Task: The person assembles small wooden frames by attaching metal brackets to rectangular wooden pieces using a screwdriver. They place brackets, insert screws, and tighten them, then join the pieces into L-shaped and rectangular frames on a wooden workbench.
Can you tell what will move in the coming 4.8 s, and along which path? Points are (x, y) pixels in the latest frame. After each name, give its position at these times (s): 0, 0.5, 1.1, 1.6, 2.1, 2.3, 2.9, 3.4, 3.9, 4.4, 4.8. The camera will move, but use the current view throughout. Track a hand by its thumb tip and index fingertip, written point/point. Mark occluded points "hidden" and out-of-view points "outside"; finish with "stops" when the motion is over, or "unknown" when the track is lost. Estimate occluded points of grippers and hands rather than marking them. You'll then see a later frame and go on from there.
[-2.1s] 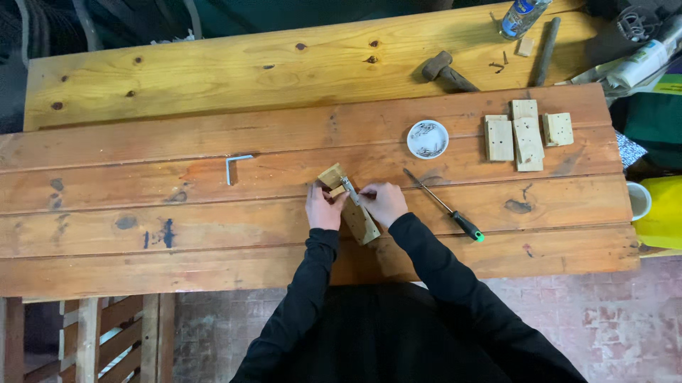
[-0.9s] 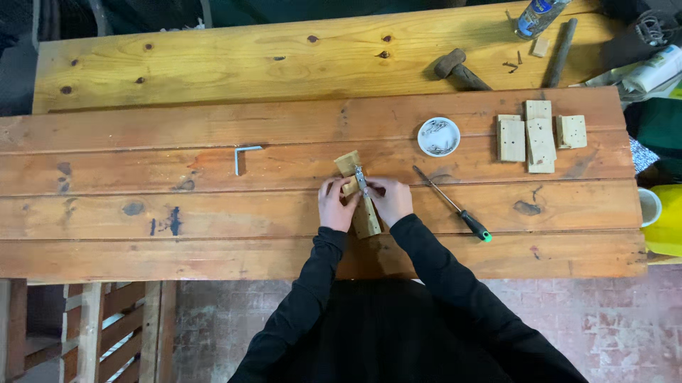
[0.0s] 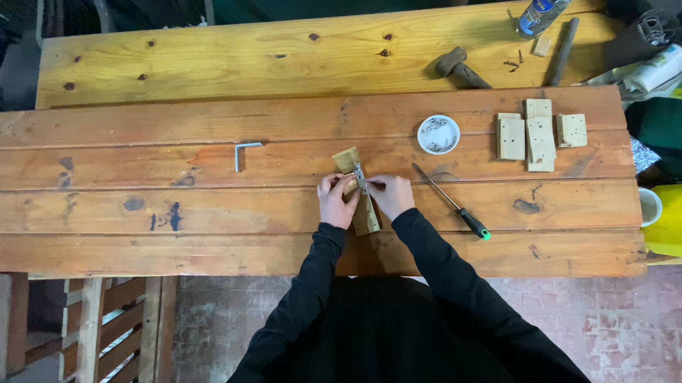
black and green screwdriver: (460, 211) (460, 211) (460, 211) (460, 211) (460, 211) (460, 211) (460, 211) (460, 211) (429, 191) (332, 171) (317, 159)
left hand: (360, 192)/(355, 179) (359, 190)/(357, 176) (364, 189)/(359, 177) (361, 189)/(359, 179) (361, 189)/(358, 179) (361, 188)/(358, 178) (355, 196)/(360, 179) (366, 193)/(364, 189) stops
right hand: (367, 185)/(365, 182) (365, 184)/(366, 181) (429, 145)/(434, 140) (438, 145)/(436, 145) (373, 188)/(372, 185) (370, 191)/(369, 188) (363, 187)/(369, 185) (406, 195)/(417, 191) (447, 208)/(466, 193) (383, 192)/(393, 185) (377, 187)/(386, 177)

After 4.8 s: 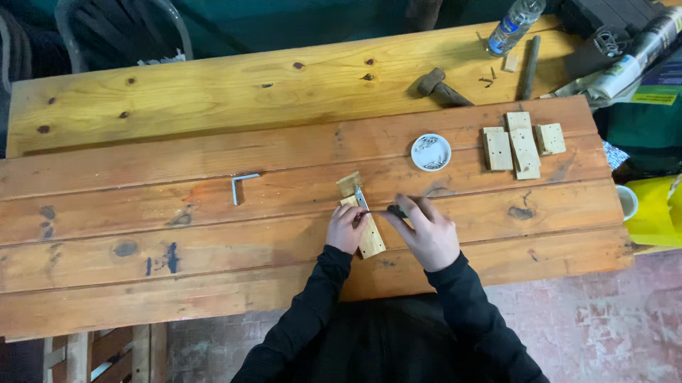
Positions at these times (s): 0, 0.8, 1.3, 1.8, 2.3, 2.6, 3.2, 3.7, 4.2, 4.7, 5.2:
black and green screwdriver: (393, 211) (379, 181) (383, 202) (403, 205) (416, 193) (410, 195) (413, 194) (402, 188) (490, 190) (522, 208) (487, 173)
right hand: (389, 210)/(398, 200) (367, 202)/(388, 202) (374, 212)/(373, 207) (379, 210)/(390, 192) (376, 204)/(391, 184) (377, 210)/(390, 203) (380, 199)/(398, 192) (376, 209)/(392, 203) (477, 197)/(479, 202) (446, 192)/(449, 188) (423, 150)/(426, 150)

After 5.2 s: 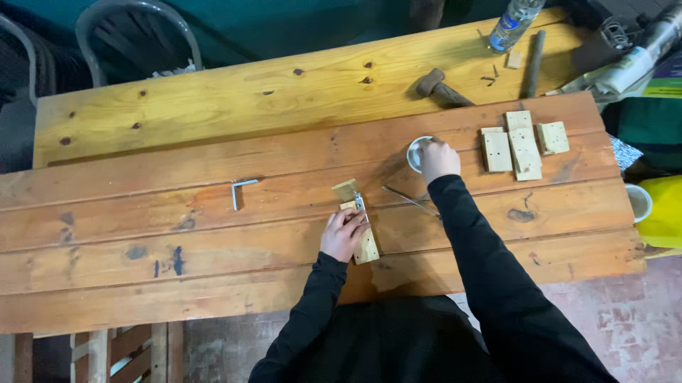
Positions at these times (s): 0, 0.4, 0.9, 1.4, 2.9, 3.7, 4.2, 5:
black and green screwdriver: (418, 204) (418, 204) (418, 204) (418, 204) (362, 208) (359, 203) (356, 195) (357, 202)
left hand: (368, 225)/(365, 213) (363, 224)/(360, 214) (366, 222)/(358, 219) (360, 209)/(358, 201) stops
right hand: (420, 152)/(423, 152) (372, 200)/(370, 200) (364, 202)/(365, 200) (360, 204)/(365, 201) (373, 203)/(381, 193) (356, 193)/(390, 198) (349, 188)/(385, 196) (359, 205)/(378, 193)

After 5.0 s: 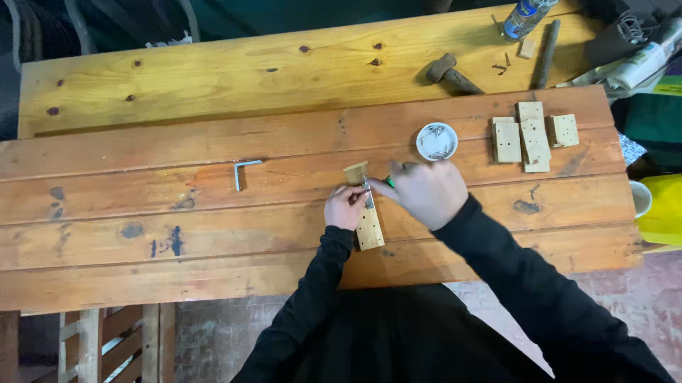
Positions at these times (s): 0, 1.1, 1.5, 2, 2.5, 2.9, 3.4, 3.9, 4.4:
L-shaped wooden assembly with bracket: (365, 210) (365, 211) (366, 210) (365, 209) (366, 206) (364, 207) (333, 202) (310, 187) (308, 189)
black and green screwdriver: (387, 182) (378, 179) (387, 180) (440, 184) (450, 205) stops
small screw: hidden hidden hidden hidden (371, 205) (358, 200) (341, 194) (325, 188) (324, 190)
left hand: (367, 196)/(364, 191) (366, 198)/(363, 192) (368, 196)/(365, 192) (366, 196)/(364, 190) (360, 189)/(332, 159) (369, 186)/(359, 173) (326, 185)/(316, 179) (309, 174)/(288, 171) (297, 175)/(292, 183)
right hand: (376, 188)/(397, 176) (371, 184)/(385, 178) (378, 183)/(389, 179) (440, 179)/(454, 180) (460, 216)/(467, 203) (423, 221)/(440, 206) (359, 238)/(363, 214) (349, 193)/(344, 188) (344, 196)/(344, 194)

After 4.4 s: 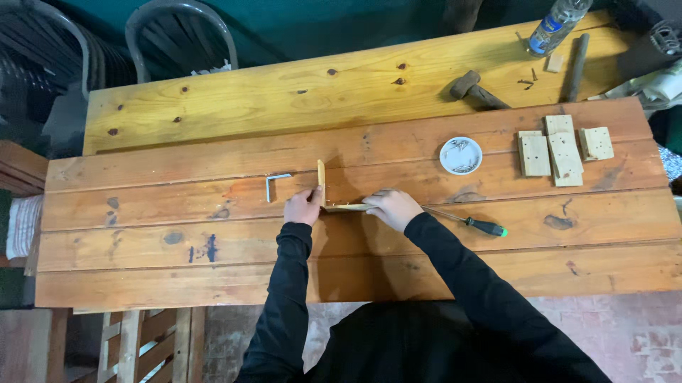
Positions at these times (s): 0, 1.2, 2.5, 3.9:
short drilled wooden block: (535, 155) (536, 156) (402, 224) (402, 224)
left hand: (323, 189)/(319, 197) (435, 243)/(429, 248) (374, 235)/(360, 238) (387, 241)/(389, 230)
right hand: (367, 209)/(367, 207) (518, 167)/(538, 164) (399, 225)/(409, 203) (411, 232)/(417, 230)

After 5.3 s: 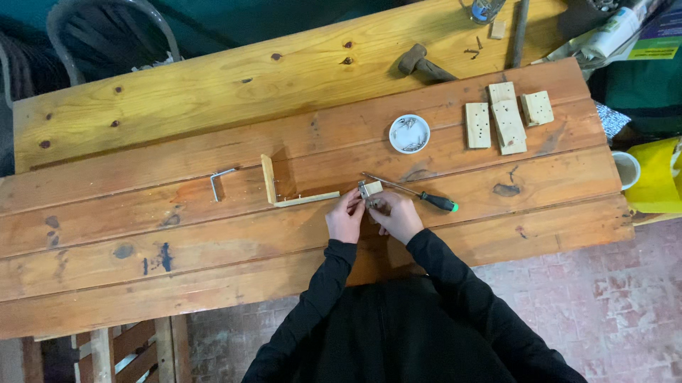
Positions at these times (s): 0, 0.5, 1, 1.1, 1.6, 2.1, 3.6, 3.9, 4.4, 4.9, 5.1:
black and green screwdriver: (422, 196) (422, 196) (422, 196) (422, 196) (422, 196) (422, 196) (422, 196) (422, 196) (414, 189) (436, 185) (428, 182)
left hand: (363, 201)/(357, 189) (362, 201)/(358, 189) (363, 204)/(358, 189) (363, 205)/(360, 191) (364, 206)/(362, 191) (365, 206)/(364, 192) (365, 202)/(368, 196) stops
right hand: (369, 211)/(369, 200) (373, 209)/(369, 200) (376, 209)/(369, 200) (376, 209)/(370, 199) (374, 209)/(369, 201) (373, 206)/(370, 201) (368, 206)/(372, 202) (371, 206)/(375, 204) (397, 199)/(407, 193) (434, 189)/(451, 174) (418, 182)/(440, 165)

